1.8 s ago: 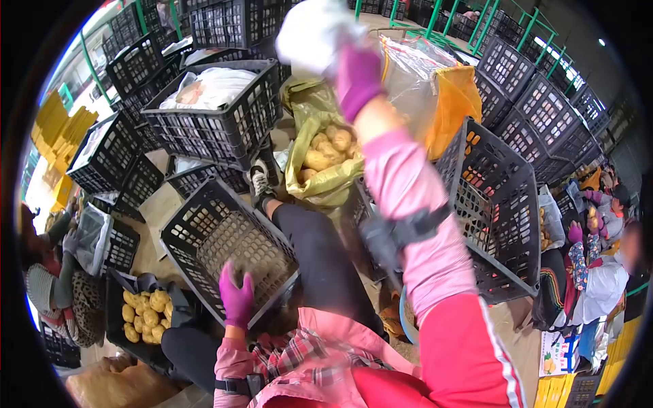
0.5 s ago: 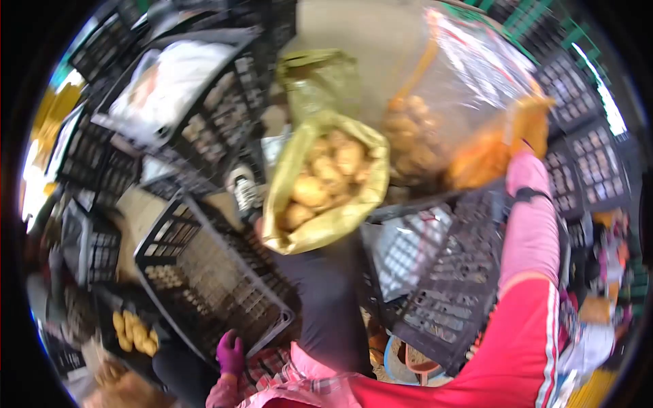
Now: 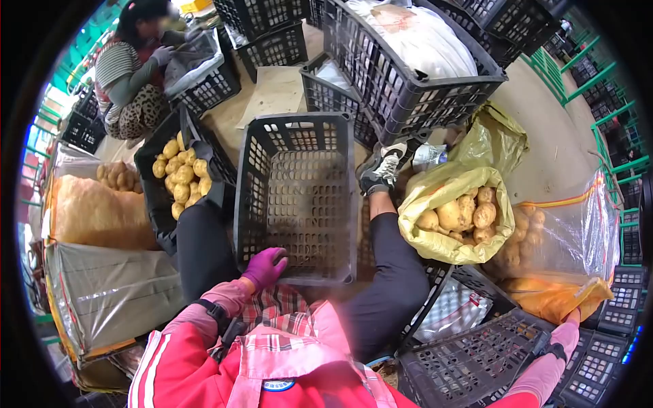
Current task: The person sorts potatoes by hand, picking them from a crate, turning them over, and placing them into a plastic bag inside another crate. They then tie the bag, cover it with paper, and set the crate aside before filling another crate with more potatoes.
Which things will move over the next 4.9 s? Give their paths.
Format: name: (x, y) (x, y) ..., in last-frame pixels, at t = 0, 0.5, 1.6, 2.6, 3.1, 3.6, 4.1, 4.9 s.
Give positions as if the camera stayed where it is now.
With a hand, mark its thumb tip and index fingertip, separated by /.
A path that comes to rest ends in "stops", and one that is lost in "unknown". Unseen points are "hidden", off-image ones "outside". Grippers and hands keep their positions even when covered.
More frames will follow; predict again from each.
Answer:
empty black plastic crate: (297, 199) (303, 203) (318, 204) (284, 204) (239, 202) (221, 143) outside (574, 359)
left hand: (287, 264)/(285, 253) (287, 285)/(294, 272) (296, 291)/(296, 274) (266, 232)/(260, 219) (175, 237)/(184, 223) (150, 257)/(164, 232) outside (256, 285)/(259, 257)
right hand: (580, 311)/(583, 310) (612, 287)/(612, 287) (583, 296)/(590, 292) (316, 273)/(293, 206) (192, 203)/(205, 182) unknown

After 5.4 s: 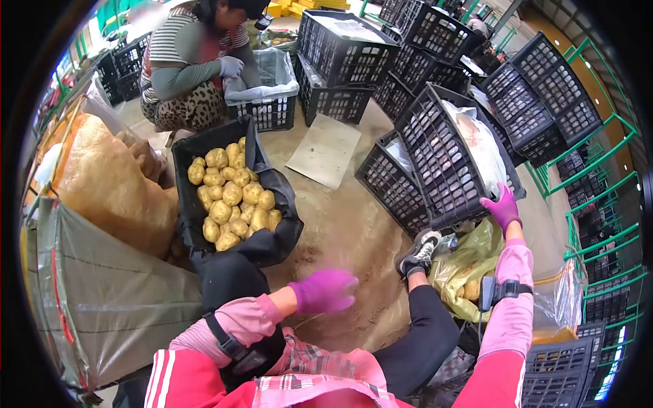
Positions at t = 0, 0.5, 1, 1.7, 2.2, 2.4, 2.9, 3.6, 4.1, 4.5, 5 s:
black crate of potatoes with white lining: (457, 155) (455, 160) (453, 174) (450, 181) (434, 194) (433, 198) (425, 211) (409, 223) (397, 237) (364, 266) (360, 265)
white liner bag: (477, 148) (474, 152) (472, 169) (461, 178) (437, 193) (433, 197) (422, 211) (403, 226) (394, 239) (359, 268) (355, 267)
thin red string: hidden hidden (464, 149) (466, 149) (461, 167) (450, 178) (417, 210) (397, 229) (386, 256) (363, 265) (361, 256)
brown paper sheet with red and white printed side: hidden hidden (466, 141) (466, 145) (463, 161) (456, 174) (428, 205) (408, 225) (395, 247) (371, 256) (365, 247)
left hand: (349, 302)/(354, 286) (348, 299)/(353, 279) (396, 223)/(386, 202) (423, 174)/(426, 162) (385, 175)/(397, 156) (375, 189)/(382, 167) (360, 210)/(359, 200) (368, 199)/(367, 189) (351, 229)/(347, 221) (329, 249)/(321, 247) (328, 239)/(323, 231)
right hand: (481, 202)/(498, 184) (450, 184)/(464, 191) (433, 192)/(444, 194) (503, 232)/(499, 228) (457, 262)/(459, 261) (444, 269)/(448, 270) (439, 263)/(442, 262) (439, 265)/(449, 267) (438, 273)/(438, 270) (413, 264)/(414, 268) (402, 271)/(404, 281)

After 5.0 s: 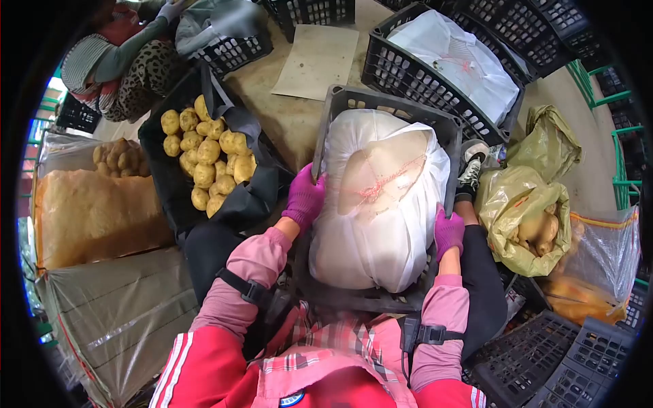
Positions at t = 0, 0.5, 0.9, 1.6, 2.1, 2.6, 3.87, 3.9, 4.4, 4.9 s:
white liner bag: (375, 199) (374, 187) (374, 185) (374, 188) (374, 188) (374, 188) (374, 188) (374, 188) (371, 201) (371, 206)
thin red string: (373, 190) (368, 173) (367, 167) (401, 155) (383, 160) (384, 160) (393, 326) (399, 323) hidden hidden
brown paper sheet with red and white printed side: (380, 175) (384, 152) stops
left hand: (324, 175)/(317, 165) (336, 168)/(327, 141) (343, 179)/(338, 150) (367, 157)/(366, 157) (369, 159)/(368, 160) (361, 160)/(364, 150) (321, 375)/(336, 356) (321, 346)/(333, 325) (336, 277)/(321, 268) (386, 152)/(378, 139)
right hand: (436, 203)/(441, 214) (407, 183)/(429, 165) (419, 157)/(422, 158) (492, 140)/(478, 132) (393, 166)/(406, 155) (421, 172)/(417, 178) (525, 200)/(550, 185) (498, 202)/(525, 178) (366, 318)/(374, 308) (396, 167)/(404, 155)

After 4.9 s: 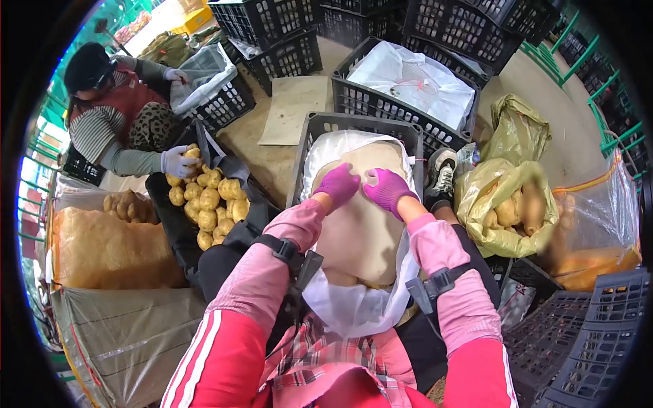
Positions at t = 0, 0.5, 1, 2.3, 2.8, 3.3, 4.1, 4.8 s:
white liner bag: (357, 230) (361, 215) (361, 218) (355, 220) (350, 214) stops
brown paper sheet with red and white printed side: (359, 216) (359, 216) (359, 216) (359, 216) (359, 210) (243, 167) (466, 255) (509, 259)
left hand: (356, 176)/(349, 166) (316, 133)/(317, 117) (308, 125)/(299, 114) (313, 331)/(316, 319) (324, 224)/(318, 217) (184, 230)/(169, 185) (343, 347)/(387, 355) (494, 304)/(491, 298)
right hand: (365, 185)/(373, 175) (402, 134)/(407, 120) (414, 119)/(416, 115) (398, 325)/(406, 302) (395, 322)/(405, 308) (388, 335)/(398, 313) (424, 373)/(424, 335) (495, 320)/(492, 311)

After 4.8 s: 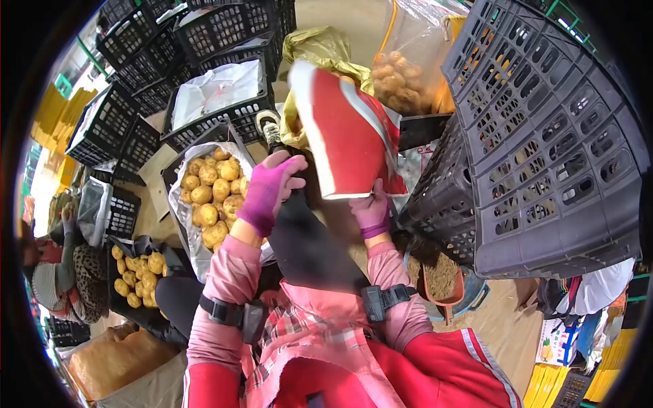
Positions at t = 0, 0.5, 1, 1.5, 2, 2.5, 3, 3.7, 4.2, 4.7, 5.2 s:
brown paper sheet with red and white printed side: (349, 133) (384, 145) (408, 150) (404, 159) stops
round yellow potato: (201, 194) (201, 194) (201, 194) (201, 194) (204, 216) (189, 201) (183, 215) (134, 270) hidden hidden hidden
large oblong potato: (207, 214) (207, 214) (207, 214) (207, 214) (207, 214) (207, 214) (207, 214) (207, 214) (207, 214) (211, 231) (179, 206)
left hand: (296, 161)/(303, 161) (371, 143)/(357, 129) (405, 174)/(390, 164) (277, 175)/(271, 157) (211, 221)/(196, 217) (172, 201)/(183, 190) (170, 219)/(175, 204) (128, 268)/(125, 264) (143, 244)/(136, 237) (228, 236)/(214, 221) (160, 209)/(160, 190)
right hand: (379, 180)/(364, 175) (392, 186)/(373, 182) (379, 212)/(373, 201) (370, 154)/(391, 140) (298, 141)/(300, 122) (192, 195)/(191, 174) (169, 212)/(173, 191) (192, 207)/(195, 203) (191, 195)/(191, 193) (207, 188)/(203, 185) (184, 208)/(192, 199)

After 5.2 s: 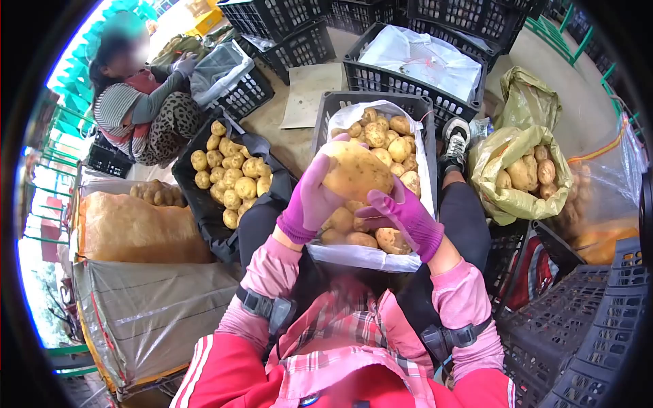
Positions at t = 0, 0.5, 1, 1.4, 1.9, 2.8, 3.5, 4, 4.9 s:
large oblong potato: (356, 171) (359, 183) (366, 192) (375, 198) (383, 211) (353, 211) (370, 207) stops
left hand: (338, 164)/(347, 137) (342, 180)/(327, 156) (345, 182)/(348, 163) (351, 191)/(361, 187) (376, 213)/(376, 190) (317, 189)/(364, 192) (346, 191)/(354, 186) (364, 209)/(367, 182) (371, 201)/(370, 179)
right hand: (371, 190)/(372, 171) (392, 177)/(380, 169) (395, 180)/(388, 168) (409, 176)/(397, 172) (408, 176)/(393, 180) (379, 218)/(366, 181) (369, 227)/(370, 183) (368, 228)/(377, 181) (370, 230)/(376, 182)

